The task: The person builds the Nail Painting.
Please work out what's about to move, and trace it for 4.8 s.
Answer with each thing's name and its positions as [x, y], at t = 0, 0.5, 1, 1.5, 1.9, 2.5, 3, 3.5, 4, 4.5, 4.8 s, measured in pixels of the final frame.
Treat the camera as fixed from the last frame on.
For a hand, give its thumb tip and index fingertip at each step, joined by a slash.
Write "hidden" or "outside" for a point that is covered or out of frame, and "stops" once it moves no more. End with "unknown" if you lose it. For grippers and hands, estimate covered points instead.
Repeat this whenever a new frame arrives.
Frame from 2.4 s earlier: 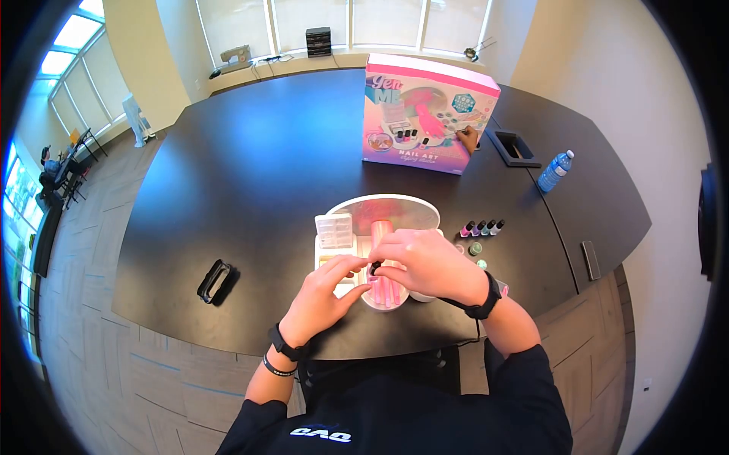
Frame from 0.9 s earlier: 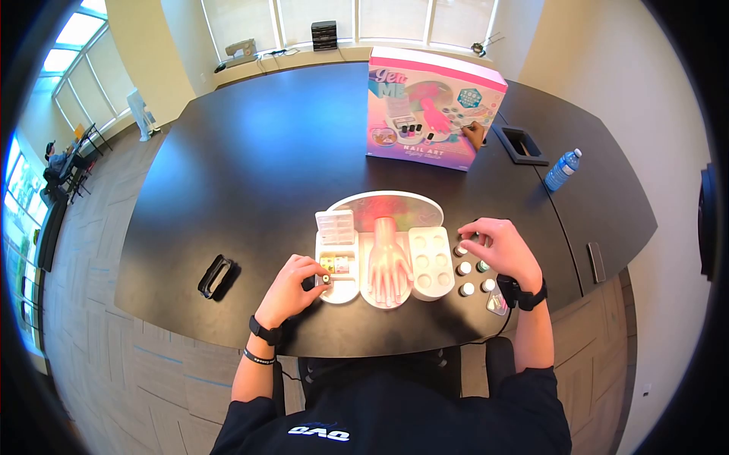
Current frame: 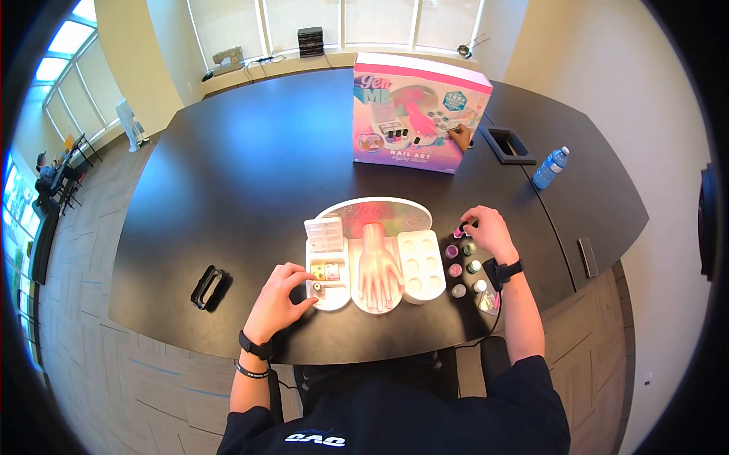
hot pink nail polish bottle: [460, 231] [461, 230] [425, 247] [381, 267] [365, 270] [331, 276] [330, 284] stops
left hand: [314, 298]/[312, 277] [315, 284]/[306, 263] [344, 272]/[343, 256] [376, 280]/[375, 256] [364, 279]/[361, 261] [332, 284]/[331, 269] [330, 290]/[332, 278] [329, 292]/[330, 280] [330, 293]/[328, 279] [333, 287]/[331, 269] [334, 283]/[332, 265]
right hand: [466, 226]/[464, 219] [465, 224]/[465, 219] [433, 241]/[433, 233] [387, 262]/[386, 251] [371, 271]/[370, 260] [398, 260]/[401, 251] [419, 261]/[423, 254] [444, 254]/[447, 249] [460, 238]/[462, 233] [480, 226]/[476, 215] [479, 226]/[475, 217]

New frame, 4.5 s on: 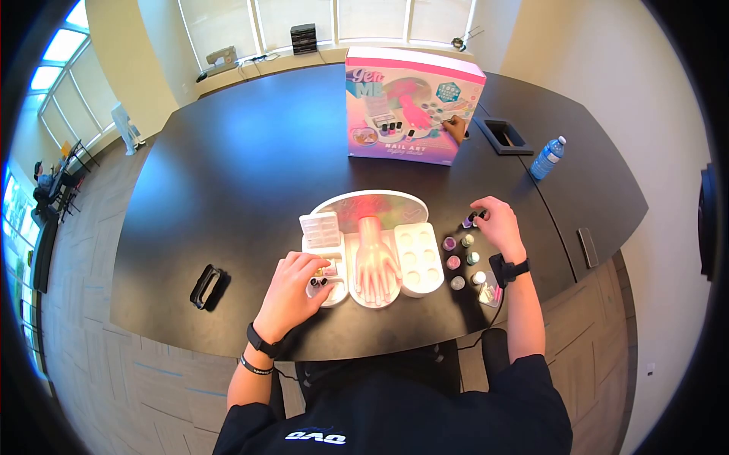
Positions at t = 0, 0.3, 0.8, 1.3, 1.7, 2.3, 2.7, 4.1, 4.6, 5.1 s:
purple nail polish bottle: [469, 221] [470, 220] [463, 223] [413, 258] [379, 284] [339, 276] [337, 282] stops
left hand: [330, 282]/[327, 264] [330, 278]/[328, 260] [344, 277]/[343, 261] [375, 286]/[378, 262] [376, 292]/[376, 265] [343, 283]/[341, 267] [337, 286]/[337, 275] [334, 291]/[336, 274] [335, 292]/[336, 275] [332, 285]/[333, 270]
right hand: [477, 217]/[473, 206] [476, 217]/[472, 208] [468, 221]/[467, 213] [419, 258]/[418, 246] [385, 286]/[382, 275] [405, 265]/[404, 245] [423, 264]/[423, 247] [472, 229]/[470, 217] [485, 217]/[479, 208] [485, 215]/[479, 204]

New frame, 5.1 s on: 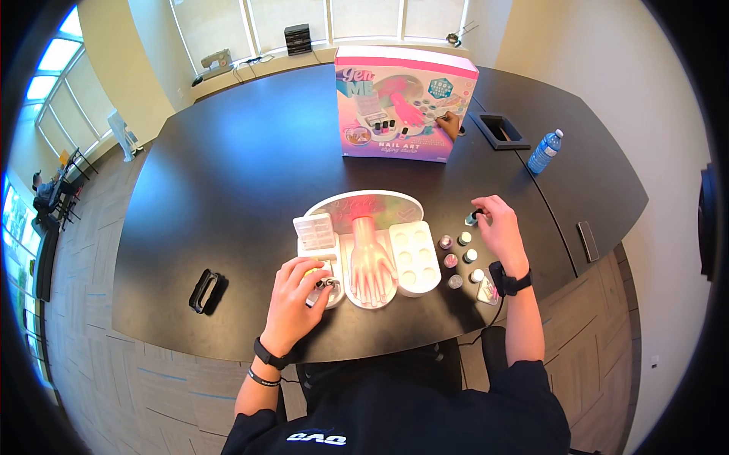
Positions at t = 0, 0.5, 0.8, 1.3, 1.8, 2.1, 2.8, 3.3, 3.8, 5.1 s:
light blue nail polish bottle: [473, 217] [406, 271] [375, 301] [341, 302] [311, 300] stops
white nail polish bottle: [485, 215] [485, 215] [485, 215] [485, 215] [485, 215] [485, 215] [486, 215] [483, 215] [439, 233] [323, 294]
left hand: [326, 286]/[327, 272] [362, 307]/[365, 288] [370, 317]/[371, 294] [348, 311]/[344, 290] [315, 304]/[313, 291] [315, 302]/[315, 290] [314, 300]/[313, 289] [316, 298]/[312, 283] [335, 280]/[331, 260] [326, 298]/[326, 285]
right hand: [481, 212]/[475, 201] [414, 269]/[408, 255] [383, 303]/[376, 290] [384, 296]/[378, 281] [432, 254]/[432, 243] [475, 215]/[475, 206] [489, 217]/[487, 207] [490, 212]/[489, 201] [451, 231]/[447, 214] [408, 271]/[404, 256]

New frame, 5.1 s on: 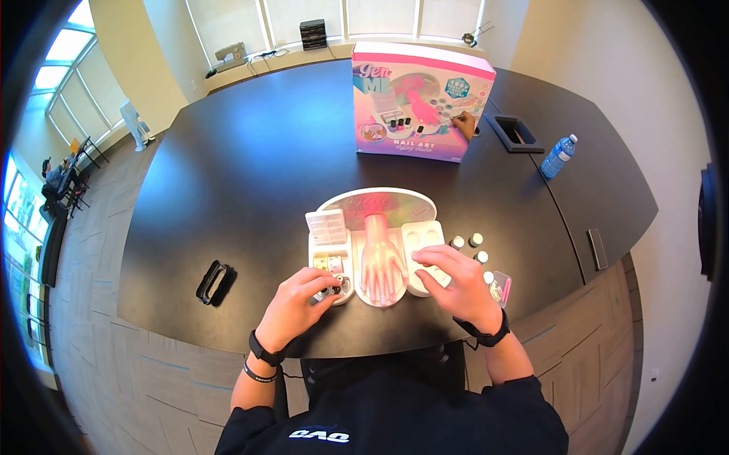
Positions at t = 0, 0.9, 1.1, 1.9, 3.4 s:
purple glitter jar: [457, 242] [457, 242] [457, 242] [458, 241] [431, 236]
right hand: [419, 271]/[416, 255] [437, 268]/[436, 256] [454, 255]/[455, 245] [461, 244]/[460, 231] [430, 239]/[431, 229]

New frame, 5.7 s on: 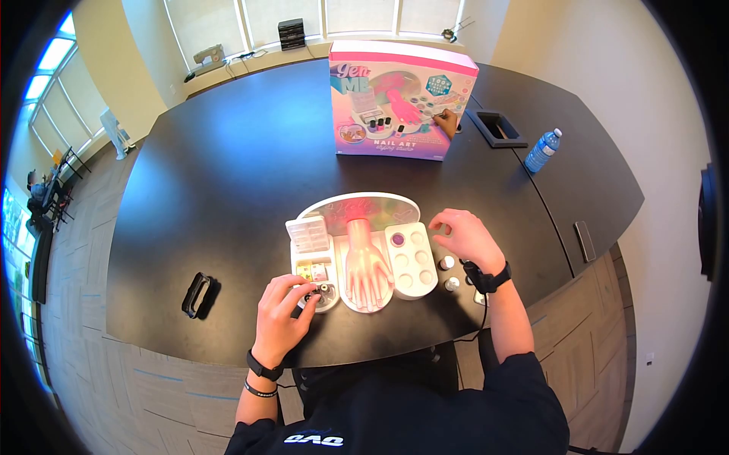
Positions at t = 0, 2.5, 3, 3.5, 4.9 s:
right hand: [436, 236]/[434, 227] [425, 237]/[421, 222] [419, 242]/[416, 228] [420, 241]/[417, 228] [447, 261]/[449, 252]

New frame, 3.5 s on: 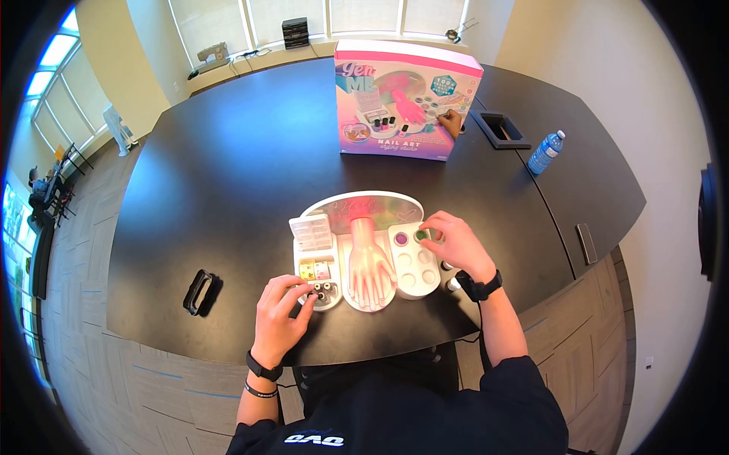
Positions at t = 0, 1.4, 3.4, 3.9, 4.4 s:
pink glitter jar: hidden [450, 262] [407, 257] stops
right hand: [423, 241]/[421, 228] [449, 261]/[452, 252] [403, 260]/[404, 252] stops

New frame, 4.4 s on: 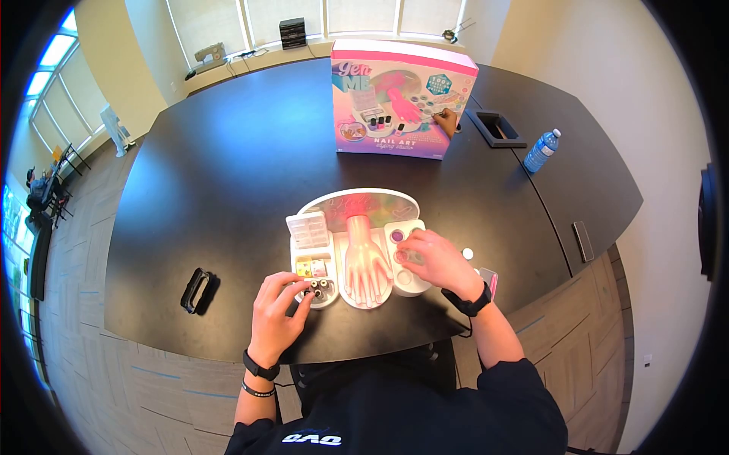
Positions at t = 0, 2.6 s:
teal glitter jar: [467, 254] [423, 250]
right hand: [402, 259]/[401, 249] [420, 258]/[422, 239]

